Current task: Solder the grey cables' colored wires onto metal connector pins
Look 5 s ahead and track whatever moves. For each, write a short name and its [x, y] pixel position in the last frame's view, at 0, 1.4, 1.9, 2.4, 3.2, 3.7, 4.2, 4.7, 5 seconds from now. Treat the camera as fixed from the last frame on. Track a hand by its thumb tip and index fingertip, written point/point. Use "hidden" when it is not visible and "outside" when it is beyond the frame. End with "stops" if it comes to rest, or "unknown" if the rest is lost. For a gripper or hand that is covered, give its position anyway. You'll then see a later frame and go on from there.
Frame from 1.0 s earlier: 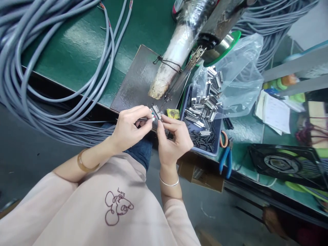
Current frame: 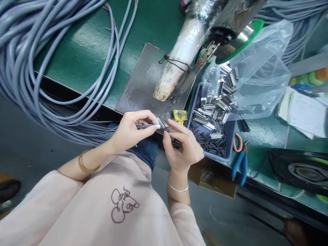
grey cable with colored wires: [146, 126] [145, 140] [143, 147] [142, 136] [147, 140] [145, 145] [149, 147] [148, 147] [143, 143]
metal multi-pin connector: [163, 122] [162, 141] [164, 147] [162, 135] [168, 141] [160, 143] [167, 147] [166, 140] [162, 135]
left hand: [159, 127]/[157, 129] [154, 146]/[148, 138] [149, 152]/[146, 148] [152, 140]/[151, 139] [162, 146]/[158, 144] [155, 152]/[155, 145] [162, 158]/[155, 149] [166, 159]/[161, 150] [162, 151]/[155, 148]

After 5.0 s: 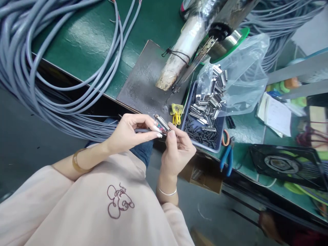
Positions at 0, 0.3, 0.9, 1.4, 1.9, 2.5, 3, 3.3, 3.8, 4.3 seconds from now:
grey cable with colored wires: [145, 130] [142, 122] [145, 119] [148, 110] [152, 103] [151, 104] [152, 105] [150, 109] [151, 105] [152, 102]
metal multi-pin connector: [162, 123] [159, 117] [160, 118] [161, 106] [166, 99] [166, 98] [165, 100] [163, 106] [164, 101] [166, 99]
left hand: [162, 136]/[156, 135] [159, 126]/[150, 123] [161, 126]/[150, 121] [159, 114]/[151, 111] [162, 106]/[155, 104] [162, 107]/[155, 105] [161, 109]/[155, 106] [158, 116]/[155, 112] [160, 110]/[155, 107] [161, 108]/[156, 104]
right hand: [169, 130]/[164, 125] [201, 145]/[209, 140] [175, 132]/[179, 130] [165, 120]/[165, 125] [168, 113]/[168, 117] [167, 109]/[166, 115] [166, 112]/[165, 119] [210, 131]/[216, 126] [166, 113]/[167, 115] [165, 112]/[166, 117]

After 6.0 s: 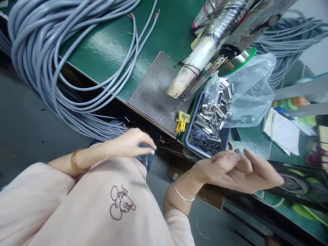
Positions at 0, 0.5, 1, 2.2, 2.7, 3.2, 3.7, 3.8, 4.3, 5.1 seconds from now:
grey cable with colored wires: [137, 46] [138, 67] hidden [160, 130] [160, 133] [159, 133] [157, 131] [157, 131] [146, 115] [146, 113]
metal multi-pin connector: hidden hidden hidden [180, 124] [180, 126] [180, 125] [180, 125] [179, 125] [204, 135] [186, 130]
left hand: [151, 147]/[153, 148] [116, 91]/[121, 85] unknown
right hand: [238, 158]/[235, 151] [218, 148]/[217, 155] [206, 130]/[208, 133] [179, 133]/[178, 130] [181, 135]/[178, 133] [177, 133]/[175, 128] [174, 134]/[172, 128] [173, 135]/[171, 130] [204, 141]/[202, 144] [186, 137]/[186, 139]

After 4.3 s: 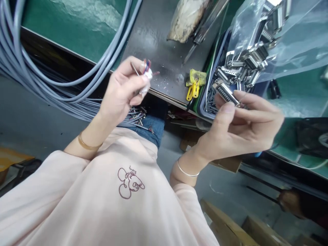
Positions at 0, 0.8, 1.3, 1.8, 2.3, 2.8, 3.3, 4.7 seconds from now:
grey cable with colored wires: [141, 85] [140, 83] [122, 74] [150, 96] [126, 71] [152, 86] [156, 80] [158, 74]
metal multi-pin connector: [227, 94] [198, 92] [195, 90] [180, 86] [199, 86] [178, 83] [178, 78] [182, 73]
left hand: [153, 76]/[142, 76] [156, 73]/[142, 77] [138, 62]/[121, 66] [170, 95]/[159, 94] [143, 61]/[130, 67] [170, 86]/[157, 87] [173, 80]/[161, 81] [176, 74]/[162, 75]
right hand: [225, 103]/[222, 108] [198, 102]/[198, 105] [195, 98]/[196, 101] [173, 102]/[172, 103] [205, 98]/[205, 99] [179, 96]/[180, 100] [179, 92]/[179, 97] [181, 87]/[181, 92]

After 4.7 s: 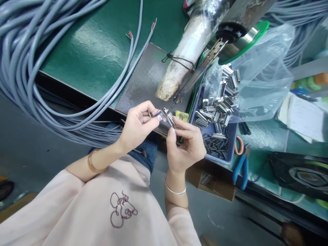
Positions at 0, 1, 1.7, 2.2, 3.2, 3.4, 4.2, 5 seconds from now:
grey cable with colored wires: [150, 118] [149, 121] [145, 130] [148, 137] [146, 135] [147, 136] [146, 131] [147, 129]
metal multi-pin connector: [170, 118] [167, 118] [167, 134] [166, 138] [163, 134] [163, 132] [165, 128] [162, 124]
left hand: [165, 120]/[153, 119] [162, 121]/[154, 122] [157, 136]/[153, 127] [162, 142]/[160, 136] [161, 137]/[152, 134] [162, 139]/[152, 134] [161, 135]/[151, 131] [162, 133]/[151, 130]
right hand: [169, 128]/[169, 133] [167, 128]/[167, 132] [177, 136]/[177, 141] [165, 138]/[162, 135] [205, 152]/[209, 155] [169, 140]/[171, 143] [168, 135]/[168, 138] [166, 135]/[167, 138]

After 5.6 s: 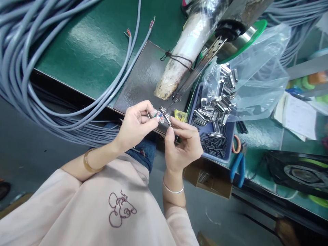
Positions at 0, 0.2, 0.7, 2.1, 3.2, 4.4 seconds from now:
grey cable with colored wires: [149, 118] [149, 118] [148, 120] [136, 139] [149, 121] [151, 114]
metal multi-pin connector: [166, 116] [166, 117] [165, 119] [161, 137] [165, 118] [168, 114]
left hand: [164, 120]/[152, 119] [165, 121]/[152, 119] [159, 126]/[154, 121] [150, 142]/[140, 141] [163, 124]/[152, 122] [163, 119]/[154, 116]
right hand: [167, 128]/[167, 132] [167, 128]/[168, 133] [168, 128]/[169, 133] [166, 144]/[168, 150] [168, 130]/[167, 133] [168, 124]/[168, 128]

